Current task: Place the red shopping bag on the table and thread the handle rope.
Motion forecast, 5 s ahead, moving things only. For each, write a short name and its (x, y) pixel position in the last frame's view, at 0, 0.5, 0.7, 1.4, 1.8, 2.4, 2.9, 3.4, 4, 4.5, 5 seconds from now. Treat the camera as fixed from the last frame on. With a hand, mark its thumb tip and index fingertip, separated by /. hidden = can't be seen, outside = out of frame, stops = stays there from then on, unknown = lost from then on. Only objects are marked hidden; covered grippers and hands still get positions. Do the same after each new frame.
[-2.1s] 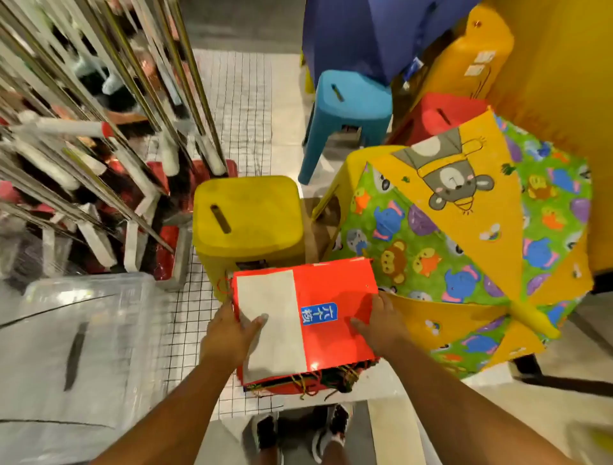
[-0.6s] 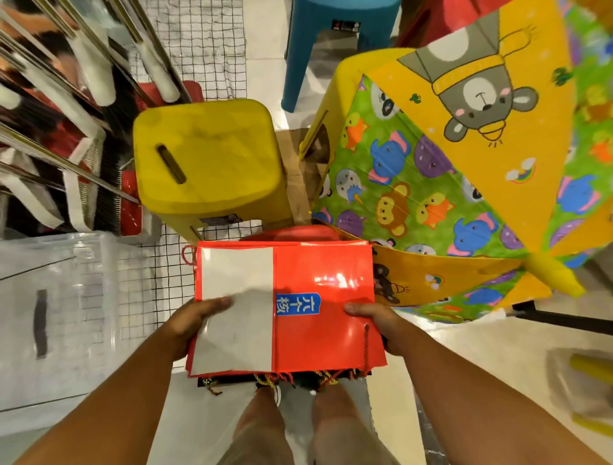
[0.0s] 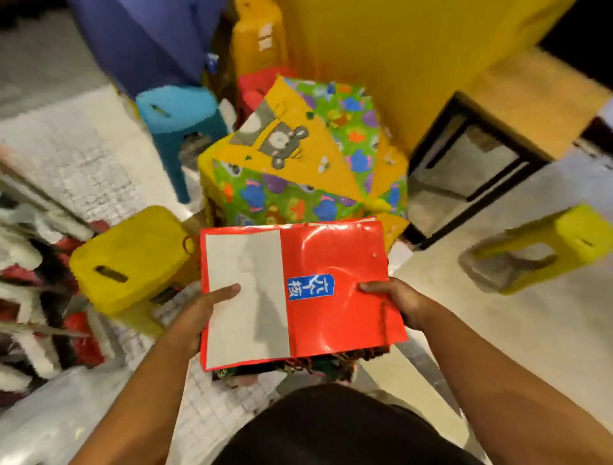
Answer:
stack of flat gift bags: (299, 301) (496, 290) (570, 299) outside (602, 139) (544, 129) (540, 114) (538, 114) (536, 114) (527, 109) (521, 106)
red shopping bag with rope handles: (299, 292) (517, 285) (597, 294) outside outside (559, 115) (556, 97) (552, 99) (547, 98) (538, 94) (532, 89)
left hand: (246, 289)/(249, 285) (468, 267)/(445, 259) (538, 272)/(515, 270) (607, 154)/(586, 163) (578, 106)/(563, 116) (545, 122)/(533, 133) (562, 112)/(540, 128) (554, 74)/(513, 84) (543, 97)/(531, 111) (545, 98)/(519, 115) (538, 94)/(503, 104)
right hand: (366, 290)/(357, 285) (600, 309)/(571, 296) outside outside outside (584, 90)/(573, 98) (577, 80)/(580, 69) (582, 88)/(572, 107) (573, 88)/(554, 107) (555, 72)/(540, 81) (549, 71)/(532, 82)

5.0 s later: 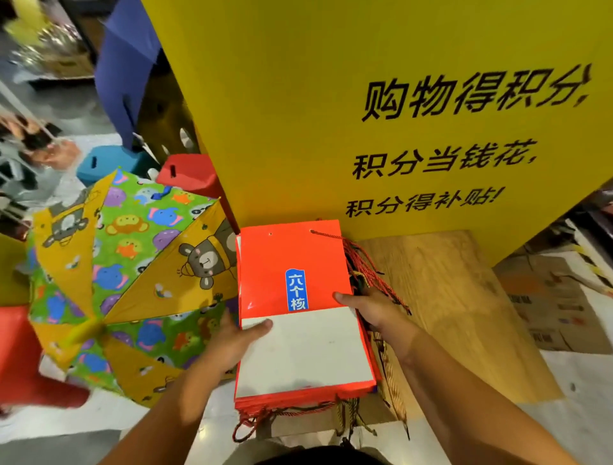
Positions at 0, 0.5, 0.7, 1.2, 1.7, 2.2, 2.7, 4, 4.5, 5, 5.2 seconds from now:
stack of flat gift bags: (301, 321) (310, 306) stops
red shopping bag with rope handles: (300, 307) (322, 304) (339, 311) (454, 319) (484, 326) (447, 311) (444, 309) (426, 304) (430, 307) (438, 304) (441, 306)
left hand: (273, 322)/(243, 305) (283, 309)/(255, 273) (299, 296)/(273, 262) (402, 244)/(372, 214) (444, 265)/(414, 252) (419, 266)/(403, 248) (417, 266)/(409, 248) (407, 255)/(400, 246) (405, 253)/(400, 245) (426, 264)/(414, 261) (423, 269)/(418, 276)
right hand: (333, 295)/(344, 296) (358, 287)/(365, 285) (385, 286)/(390, 280) (525, 262)/(517, 279) (514, 284)/(552, 302) (477, 260)/(478, 261) (542, 261)/(529, 259) (420, 259)/(418, 257) (419, 262)/(414, 256) (443, 243)/(434, 244) (433, 254)/(433, 253)

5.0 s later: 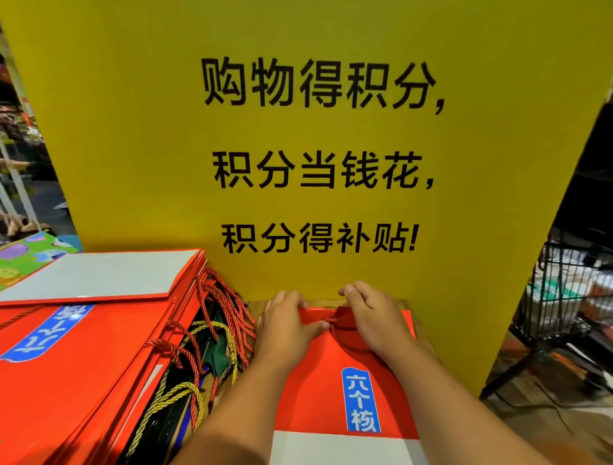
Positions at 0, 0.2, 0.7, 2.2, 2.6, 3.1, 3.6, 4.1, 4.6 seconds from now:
red shopping bag with rope handles: (350, 398) (352, 400) (351, 401) (353, 414) (355, 428) (361, 398) (432, 376) (358, 397) (345, 428)
left hand: (330, 327)/(308, 315) (326, 335)/(306, 333) (320, 330)/(311, 318) (311, 314)/(304, 309) (298, 307)/(291, 304) (297, 296)/(289, 289) (440, 289)/(405, 266) (302, 354)/(311, 316) (371, 372)/(366, 346)
right hand: (345, 288)/(339, 295) (335, 306)/(336, 306) (343, 293)/(341, 294) (341, 367)/(357, 361) (341, 386)/(379, 400) (403, 360)/(406, 340) (478, 289)/(425, 291) (390, 348)/(371, 321) (397, 366)/(400, 367)

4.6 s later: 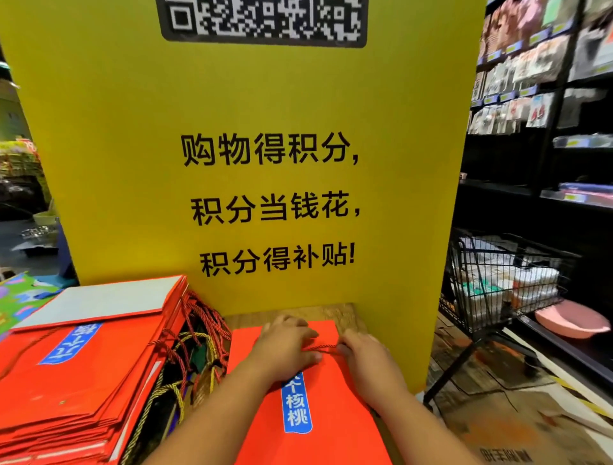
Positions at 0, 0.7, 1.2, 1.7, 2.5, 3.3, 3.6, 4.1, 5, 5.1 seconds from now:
left hand: (319, 354)/(316, 337) (251, 316)/(251, 295) (304, 328)/(299, 319) (293, 326)/(290, 328) (301, 322)/(296, 320) (302, 327)/(295, 318) (302, 325)/(291, 320) (314, 329)/(295, 316) (291, 327)/(295, 320) (288, 328)/(293, 327)
right hand: (337, 347)/(340, 349) (331, 319)/(325, 319) (315, 326)/(310, 317) (313, 326)/(310, 315) (315, 324)/(309, 318) (311, 314)/(321, 331) (305, 325)/(305, 320) (315, 303)/(312, 306) (318, 325)/(317, 308) (311, 330)/(315, 312)

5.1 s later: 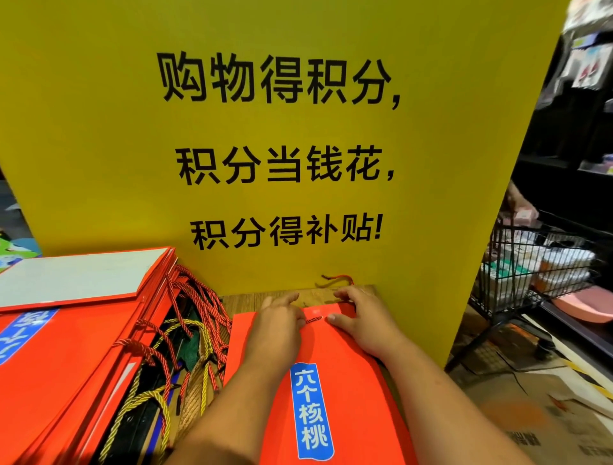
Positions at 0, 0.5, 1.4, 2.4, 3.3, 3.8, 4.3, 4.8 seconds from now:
red shopping bag with rope handles: (316, 393) (315, 396) (303, 389) (325, 382) (307, 332) (326, 375) stops
red shopping bag with rope handles: (50, 337) (50, 337) (50, 337) (50, 337) (50, 337) (50, 337) (66, 330) (192, 302)
left hand: (301, 315)/(306, 314) (256, 279)/(271, 297) (298, 339)/(293, 314) (315, 387)/(293, 357) (278, 326)/(251, 309) (218, 296)/(203, 283) outside (50, 423)/(65, 409)
right hand: (328, 319)/(332, 296) (328, 318)/(340, 292) (348, 429)/(325, 359) (356, 397)/(357, 333) (331, 322)/(344, 292) (306, 281)/(306, 280) (29, 376)/(95, 356) (238, 317)/(243, 318)

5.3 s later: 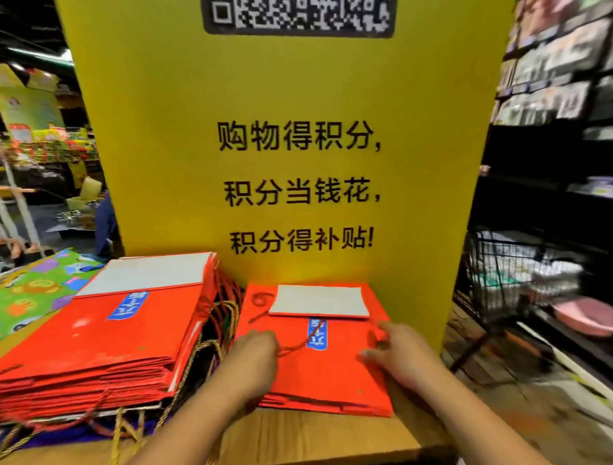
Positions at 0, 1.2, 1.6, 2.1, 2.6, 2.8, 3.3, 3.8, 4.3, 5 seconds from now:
left hand: (266, 350)/(274, 346) (376, 250)/(371, 262) (337, 379)/(341, 374) (357, 380)/(362, 379) (364, 384)/(367, 384) (363, 399)/(367, 385) (362, 370)/(364, 375) (347, 375)/(355, 356) (330, 373)/(347, 351) (361, 415)/(340, 392)
right hand: (353, 359)/(367, 339) (352, 419)/(343, 362) (363, 424)/(357, 368) (365, 416)/(356, 372) (365, 410)/(355, 372) (367, 387)/(357, 374) (374, 371)/(380, 372) (369, 371)/(382, 384) (439, 327)/(446, 341) (368, 367)/(358, 356)

